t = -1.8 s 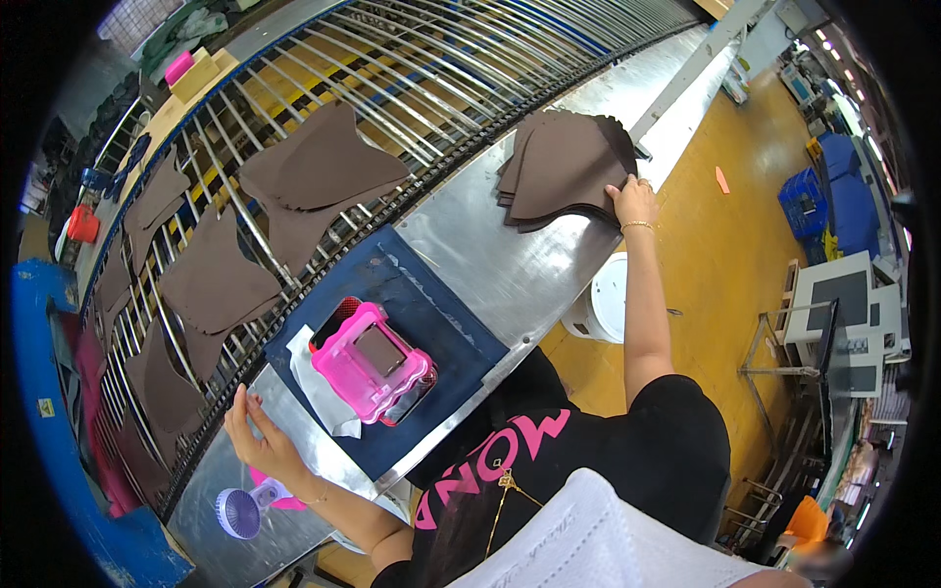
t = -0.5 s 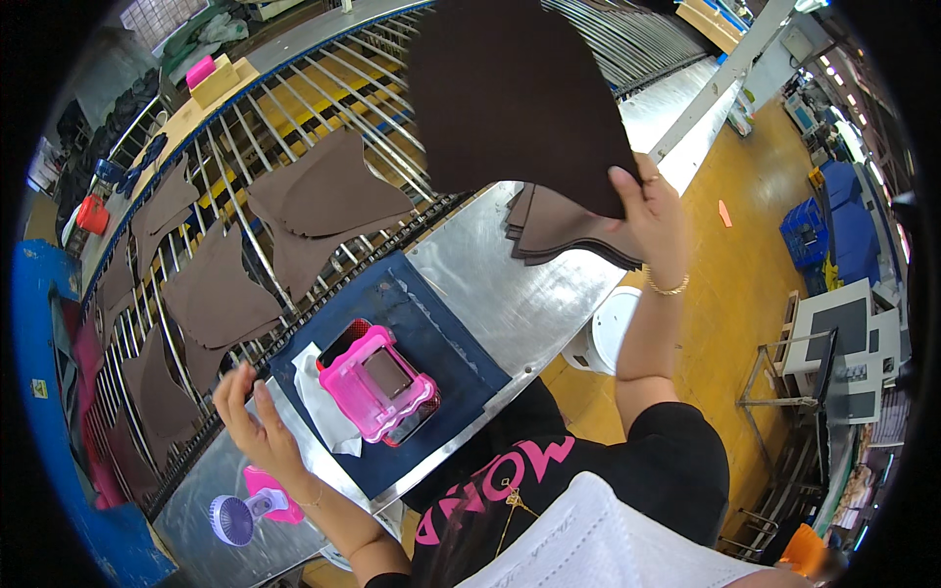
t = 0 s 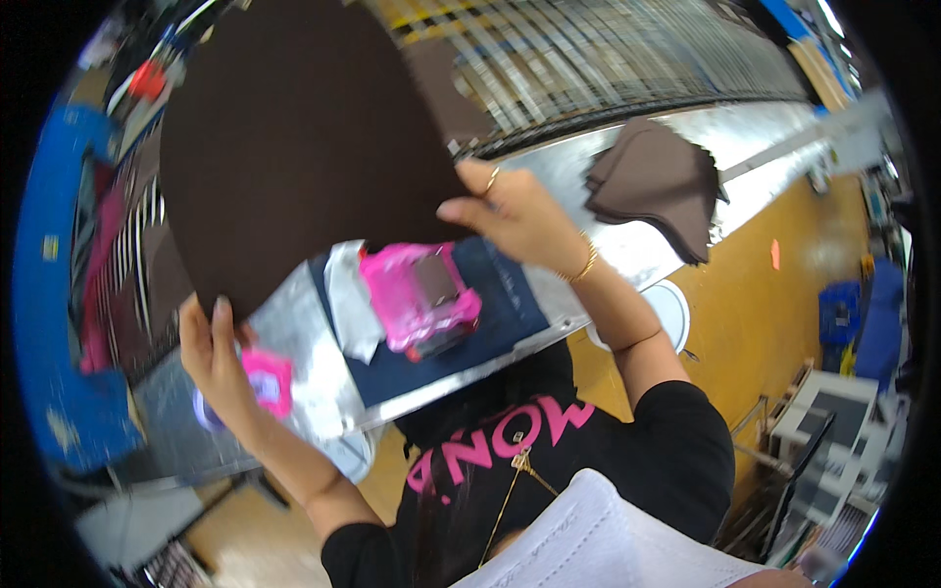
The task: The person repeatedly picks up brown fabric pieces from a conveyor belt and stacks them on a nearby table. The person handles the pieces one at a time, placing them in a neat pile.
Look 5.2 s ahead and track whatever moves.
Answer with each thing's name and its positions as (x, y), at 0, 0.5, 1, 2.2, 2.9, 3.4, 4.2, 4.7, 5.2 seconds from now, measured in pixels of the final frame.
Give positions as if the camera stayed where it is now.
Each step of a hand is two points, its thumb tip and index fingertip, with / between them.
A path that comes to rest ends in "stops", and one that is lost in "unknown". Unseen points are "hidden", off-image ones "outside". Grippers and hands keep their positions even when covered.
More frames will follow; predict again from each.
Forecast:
brown fabric piece: (301, 154) (291, 210) (483, 231) (504, 59) stops
brown fabric piece: (659, 176) (659, 176) (659, 176) (659, 176) (661, 177) (687, 98) (269, 247) (393, 265) (638, 171)
left hand: (217, 301)/(213, 287) (203, 356)/(198, 346) (342, 294)/(339, 285) (279, 301)/(271, 284) (284, 284)/(293, 293) (298, 286)/(304, 284) (199, 350)/(201, 349) (306, 318)/(302, 338) (466, 247)/(467, 227)
right hand: (444, 209)/(460, 191) (414, 263)/(431, 250) (547, 243)/(541, 235) (547, 86)/(541, 92) (680, 215)/(704, 217) (740, 172)/(742, 164) (406, 267)/(424, 254) (509, 255)/(498, 243) (670, 208)/(687, 223)

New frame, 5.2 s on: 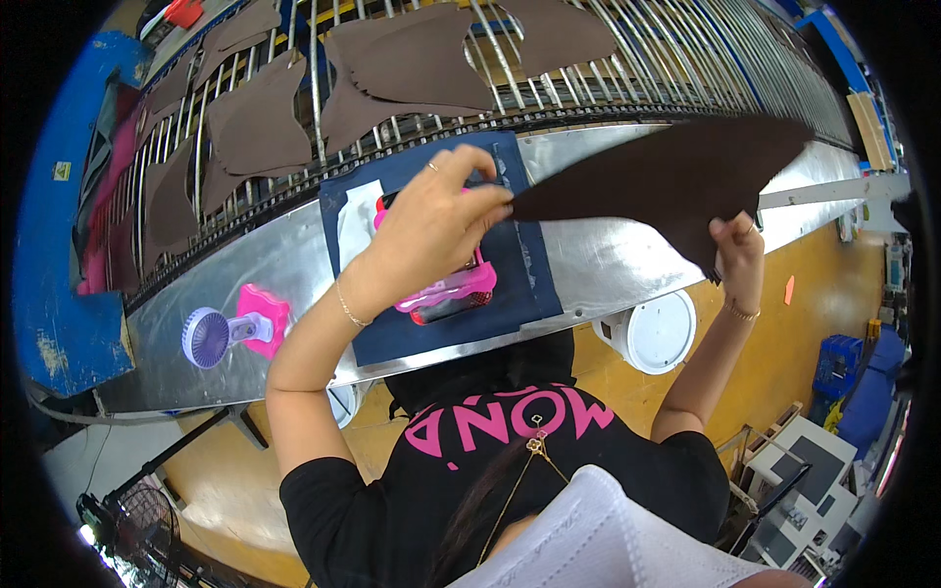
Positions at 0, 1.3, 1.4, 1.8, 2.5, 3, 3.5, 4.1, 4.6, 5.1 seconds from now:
brown fabric piece: (684, 176) (523, 72) stops
brown fabric piece: (704, 188) (704, 188) (704, 188) (711, 191) (451, 91) (309, 161) (524, 179) (632, 160) (571, 30) (531, 6)
left hand: (497, 213)/(502, 193) (310, 226)/(291, 196) (312, 222)/(294, 187) (308, 242)/(284, 210) (309, 164)/(321, 143) (204, 287)/(207, 277) (360, 236)/(358, 226) (538, 94)/(542, 79) outside (334, 138)/(309, 103)
right hand: (708, 222)/(722, 241) (720, 216)/(742, 217) (711, 242)/(734, 246) (714, 245)/(738, 243) (609, 117)/(603, 94) (423, 224)/(454, 200) (576, 230)/(579, 221) (746, 208)/(746, 196) (646, 73)/(640, 78) (569, 41)/(564, 38)

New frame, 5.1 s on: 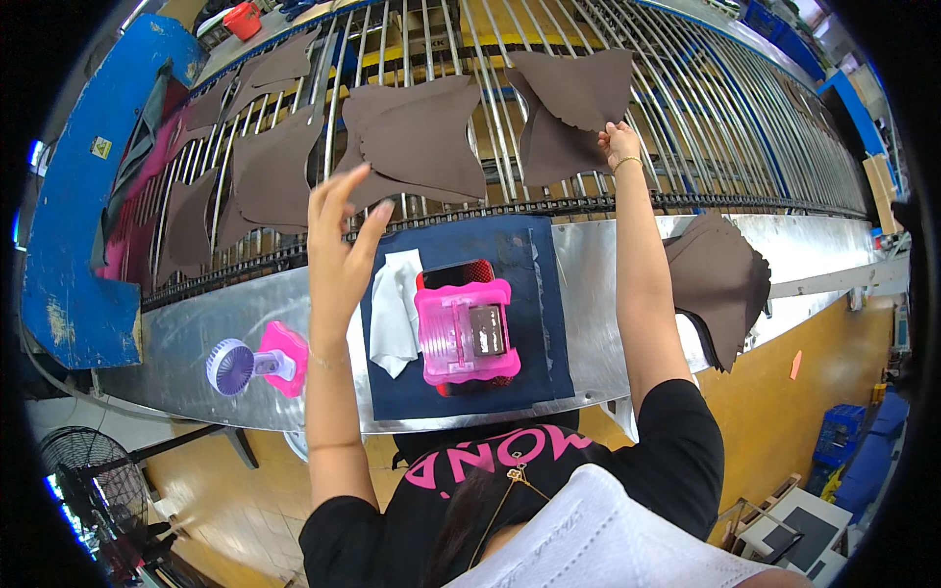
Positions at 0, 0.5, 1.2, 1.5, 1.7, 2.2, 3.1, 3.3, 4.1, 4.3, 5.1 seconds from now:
brown fabric piece: (576, 85) (570, 113) (570, 113) (570, 113) (570, 113) (570, 113) (570, 113) hidden hidden hidden hidden
brown fabric piece: (720, 279) (720, 279) (716, 281) (722, 235) (553, 298) (365, 246) (687, 316) (708, 253) (575, 122) (565, 113) (546, 116)
left hand: (386, 211)/(365, 171) (361, 270)/(352, 244) (359, 286)/(365, 281) (393, 257)/(390, 244) (413, 258)/(391, 206) (240, 310)/(244, 305) (533, 309)/(530, 302) (585, 195)/(593, 178) (570, 100)/(585, 70) (499, 174)/(520, 126) (410, 247)/(400, 204)
right hand: (607, 121)/(602, 118) (675, 185)/(675, 192) (731, 321)/(744, 322) (770, 284)/(772, 270) (675, 257)/(682, 232) (467, 310)/(495, 291) (710, 344)/(714, 351) (746, 298)/(753, 299) (571, 162)/(568, 157) (569, 159)/(570, 158) (661, 224)/(652, 233)

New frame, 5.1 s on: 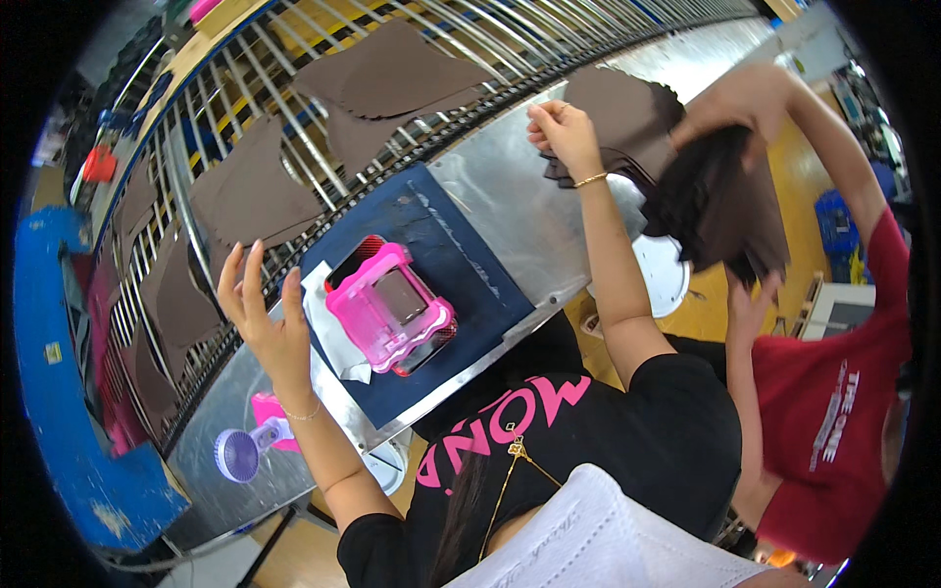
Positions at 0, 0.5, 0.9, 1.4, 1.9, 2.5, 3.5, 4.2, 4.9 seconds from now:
brown fabric piece: hidden hidden (608, 94) (615, 95) (599, 28) (238, 280) (520, 176) outside (422, 50)
left hand: (293, 270)/(259, 243) (287, 283)/(251, 261) (288, 289)/(254, 266) (294, 289)/(260, 264) (324, 268)/(282, 237) (197, 404)/(192, 395) (394, 270)/(384, 263) (292, 320)/(267, 294) (304, 324)/(286, 305)
right hand: (531, 106)/(530, 120) (478, 218)/(476, 217) (602, 117)/(606, 111) (671, 123)/(692, 127) (720, 76)/(720, 68) (372, 279)/(371, 250) (606, 189)/(610, 189) (489, 33)/(487, 17) (593, 31)/(597, 22)

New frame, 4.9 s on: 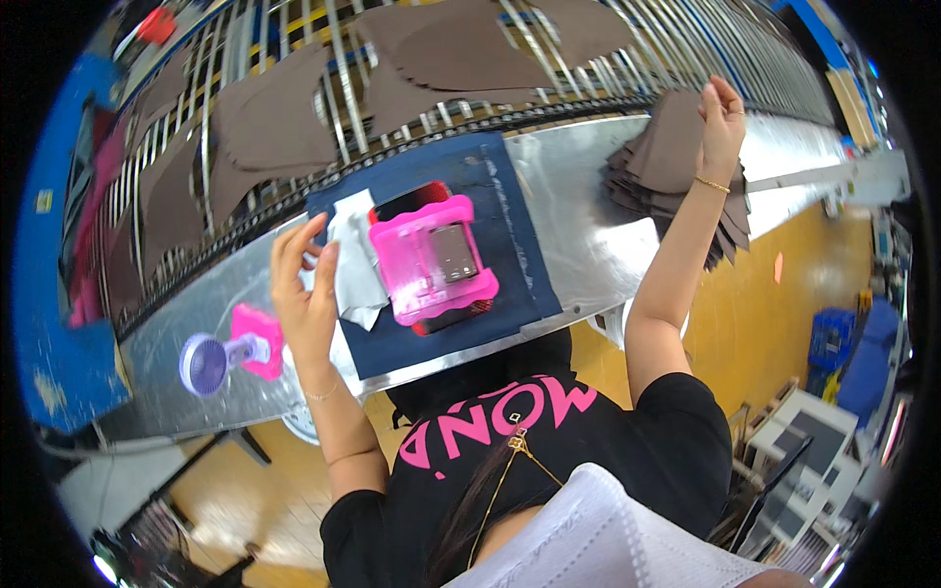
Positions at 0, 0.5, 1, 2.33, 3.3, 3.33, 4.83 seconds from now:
brown fabric piece: (676, 147) (687, 148) (702, 123) (397, 161) (648, 35) (642, 33) (573, 48)
left hand: (334, 246)/(322, 219) (328, 251)/(321, 230) (324, 250)/(313, 221) (270, 290)/(271, 287) (372, 212)/(361, 181) (356, 219)/(343, 190) (309, 265)/(303, 250)
right hand: (704, 85)/(708, 78) (723, 179)/(740, 189) (767, 176)/(779, 176) (495, 235)/(501, 212) (722, 61)/(721, 48) (712, 58)/(711, 46) (721, 197)/(736, 201)

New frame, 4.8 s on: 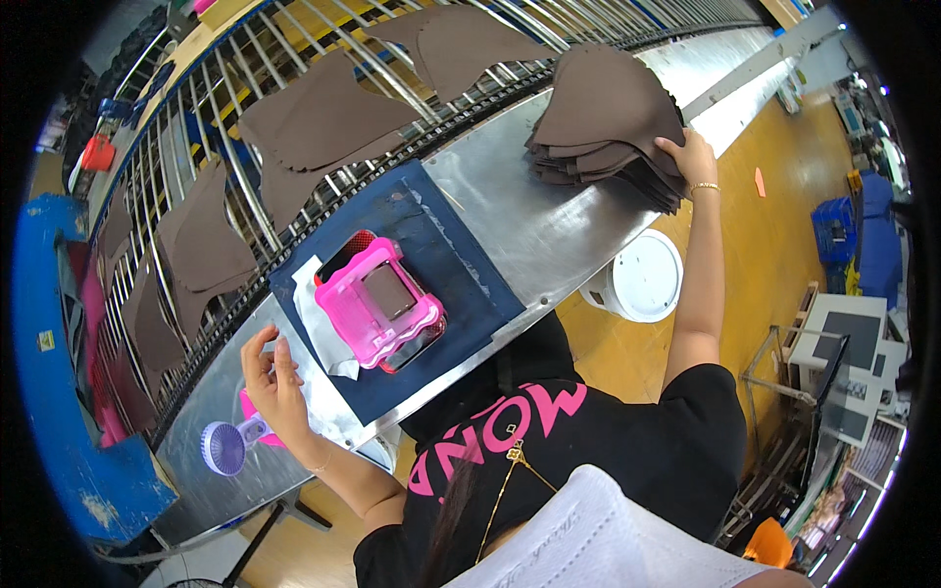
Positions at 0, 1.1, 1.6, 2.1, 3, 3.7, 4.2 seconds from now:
brown fabric piece: (610, 103) (218, 263) (435, 270) (549, 165) outside (398, 35) (398, 35)
left hand: (279, 341)/(272, 329) (196, 395)/(197, 389) (320, 320)/(319, 317) (408, 175)/(397, 169) (168, 148)/(128, 134) (272, 282)/(239, 267) (280, 317)/(245, 302)
right hand: (659, 135)/(677, 133) (357, 291)/(345, 265) (515, 240)/(491, 229) (649, 171)/(653, 169) (451, 27)/(455, 19) (535, 47)/(519, 51) (646, 130)/(674, 122)

